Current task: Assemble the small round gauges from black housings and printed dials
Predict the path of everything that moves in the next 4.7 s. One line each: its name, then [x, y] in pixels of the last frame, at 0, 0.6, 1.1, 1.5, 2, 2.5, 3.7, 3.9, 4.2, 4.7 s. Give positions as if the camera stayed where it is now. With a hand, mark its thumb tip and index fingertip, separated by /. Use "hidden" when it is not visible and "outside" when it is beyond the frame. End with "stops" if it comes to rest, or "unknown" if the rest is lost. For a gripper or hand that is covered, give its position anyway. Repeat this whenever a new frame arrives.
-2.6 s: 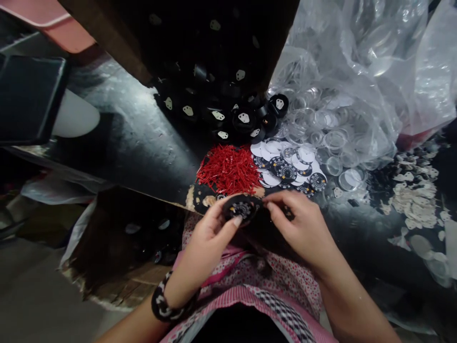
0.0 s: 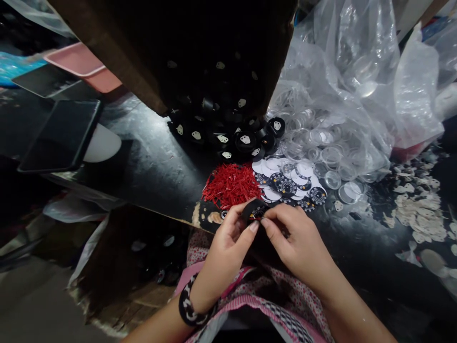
black round gauge housing: [253, 211] [255, 214] [265, 213] [271, 213] [269, 207] [278, 221] [272, 233] [270, 235] [251, 199] [263, 205]
printed black dial: [255, 215] [262, 214] [268, 213] [272, 213] [270, 205] hidden hidden hidden hidden hidden
red gauge needle: [258, 219] [258, 221] [266, 216] [272, 212] hidden hidden hidden hidden hidden hidden
clear round gauge cover: hidden hidden hidden hidden [272, 203] [279, 226] hidden hidden [252, 205] hidden
right hand: [265, 221]/[264, 228] [266, 223]/[270, 238] [266, 216]/[265, 217] [325, 189]/[321, 187] [279, 216]/[276, 196] [287, 194]/[282, 213] unknown

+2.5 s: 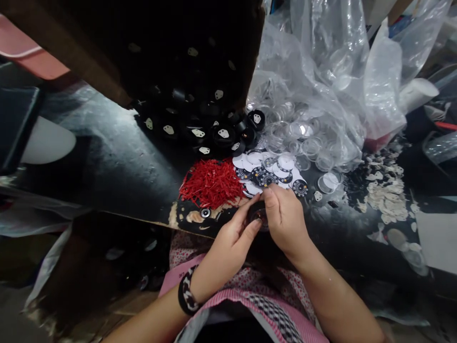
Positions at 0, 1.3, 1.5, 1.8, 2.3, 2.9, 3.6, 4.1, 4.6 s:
black round gauge housing: [258, 215] [250, 228] [248, 230] [226, 195] [239, 200] [233, 220] [183, 251] hidden hidden
clear round gauge cover: [258, 220] hidden hidden [228, 201] hidden hidden hidden hidden hidden

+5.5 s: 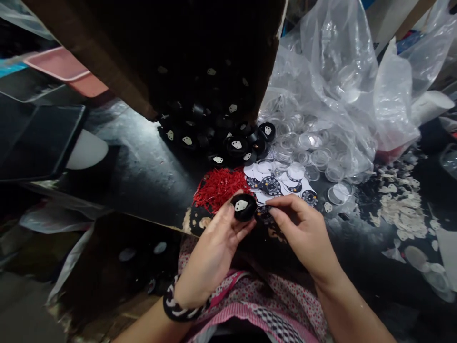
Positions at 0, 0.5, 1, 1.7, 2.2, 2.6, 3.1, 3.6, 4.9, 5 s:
black round gauge housing: [243, 207] [253, 216] [229, 235] [223, 219] [218, 221] [245, 212] [245, 218] [244, 218] [250, 211] [246, 210]
printed black dial: [265, 212] [257, 220] [229, 238] [224, 219] [219, 221] [248, 214] [246, 216] [244, 218] [250, 211] [247, 210]
red gauge needle: hidden hidden hidden hidden [245, 221] [248, 220] [249, 225] [245, 222] [250, 211] [246, 210]
left hand: [233, 203]/[244, 196] [252, 222]/[252, 205] [232, 242]/[231, 227] [223, 220]/[229, 216] [225, 223]/[219, 201] [249, 220]/[247, 206] [249, 228]/[248, 213] [245, 227]/[247, 207] [239, 204]/[249, 200] [238, 203]/[250, 201]
right hand: [269, 209]/[264, 204] [262, 212]/[270, 213] [257, 227]/[250, 223] [248, 219]/[247, 221] [251, 224]/[251, 227] [256, 222]/[254, 228] [257, 225]/[258, 236] [255, 228]/[258, 236] [276, 172]/[286, 170] [275, 182]/[283, 174]

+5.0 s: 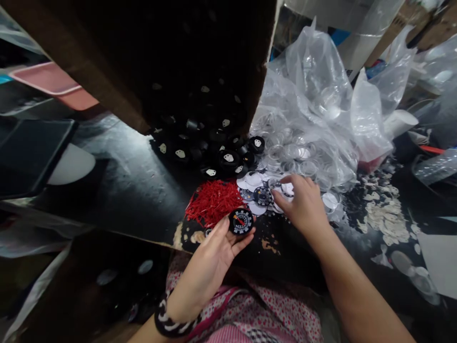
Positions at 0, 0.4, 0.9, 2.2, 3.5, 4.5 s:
black round gauge housing: [241, 221] [241, 223] [240, 240] hidden hidden hidden
black round gauge housing: hidden hidden hidden [202, 220] [244, 226] [208, 226]
printed black dial: hidden hidden hidden hidden [248, 226] [209, 226]
clear round gauge cover: [285, 190] [243, 224] [240, 244] hidden hidden hidden
left hand: [232, 214]/[244, 212] [243, 221]/[247, 209] [245, 240]/[249, 218] [201, 217]/[206, 203] [242, 232]/[243, 213] [210, 227]/[214, 214]
right hand: [269, 192]/[277, 184] [251, 228]/[244, 215] [249, 209]/[248, 231] [282, 193]/[284, 185] [251, 220]/[253, 217] [243, 216]/[244, 222]

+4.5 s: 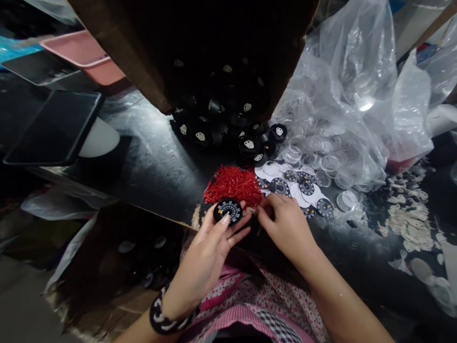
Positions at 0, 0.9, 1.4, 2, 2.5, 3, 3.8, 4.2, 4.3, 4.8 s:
black round gauge housing: [228, 212] [254, 211] [253, 221] [256, 216] [258, 214] [258, 212] [266, 224] [269, 233] [277, 237] [159, 257]
printed black dial: [228, 212] [256, 214] [257, 215] [258, 216] [260, 215] [258, 211] hidden hidden hidden hidden
clear round gauge cover: hidden hidden hidden hidden hidden [259, 210] [267, 228] [269, 243] [277, 248] hidden
left hand: [231, 213]/[233, 201] [257, 218]/[257, 205] [254, 229]/[256, 213] [252, 217]/[259, 205] [253, 216]/[255, 201] [254, 206]/[264, 203] [267, 225]/[271, 209] [277, 249]/[278, 212] [282, 252]/[284, 215] [170, 255]/[172, 236]
right hand: [260, 207]/[260, 212] [265, 221]/[263, 227] [264, 229]/[267, 241] [265, 218]/[264, 223] [314, 163]/[307, 155] [267, 225]/[259, 213] [278, 197]/[273, 216] [286, 207]/[279, 226] [295, 205]/[285, 228] [286, 201]/[280, 212]

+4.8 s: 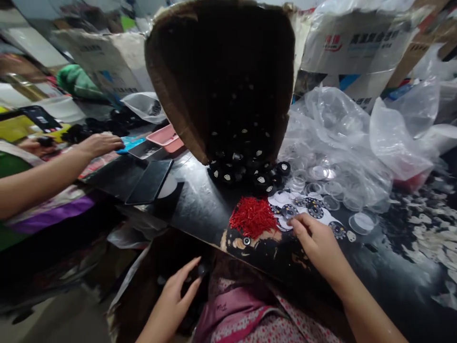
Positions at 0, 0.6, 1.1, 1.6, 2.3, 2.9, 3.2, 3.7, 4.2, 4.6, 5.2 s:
black round gauge housing: hidden [229, 186] [267, 248] [255, 229] [275, 233] [276, 254] [247, 242] [258, 247] [248, 229] [275, 230] [277, 239]
printed black dial: hidden hidden [290, 210] [283, 216] [277, 235] [278, 256] [248, 243] [259, 247] [249, 228] [277, 233] [278, 242]
red gauge needle: hidden hidden hidden hidden hidden hidden hidden hidden [262, 241] [279, 237] [279, 244]
left hand: [205, 272]/[207, 256] [233, 195]/[228, 179] [269, 247]/[268, 236] [246, 223]/[260, 221] [272, 235]/[273, 223] [277, 257]/[277, 242] [250, 243]/[248, 235] [254, 248]/[257, 235] [256, 239]/[254, 222] [277, 238]/[276, 227] [276, 244]/[277, 231]
right hand: [290, 220]/[288, 231] [285, 227]/[282, 233] [279, 234]/[279, 226] [290, 224]/[283, 219] [283, 229]/[284, 232] [286, 253]/[282, 245] [278, 232]/[276, 233] [280, 241]/[277, 243] [281, 249]/[276, 246] [285, 238]/[284, 245] [284, 247]/[290, 258]

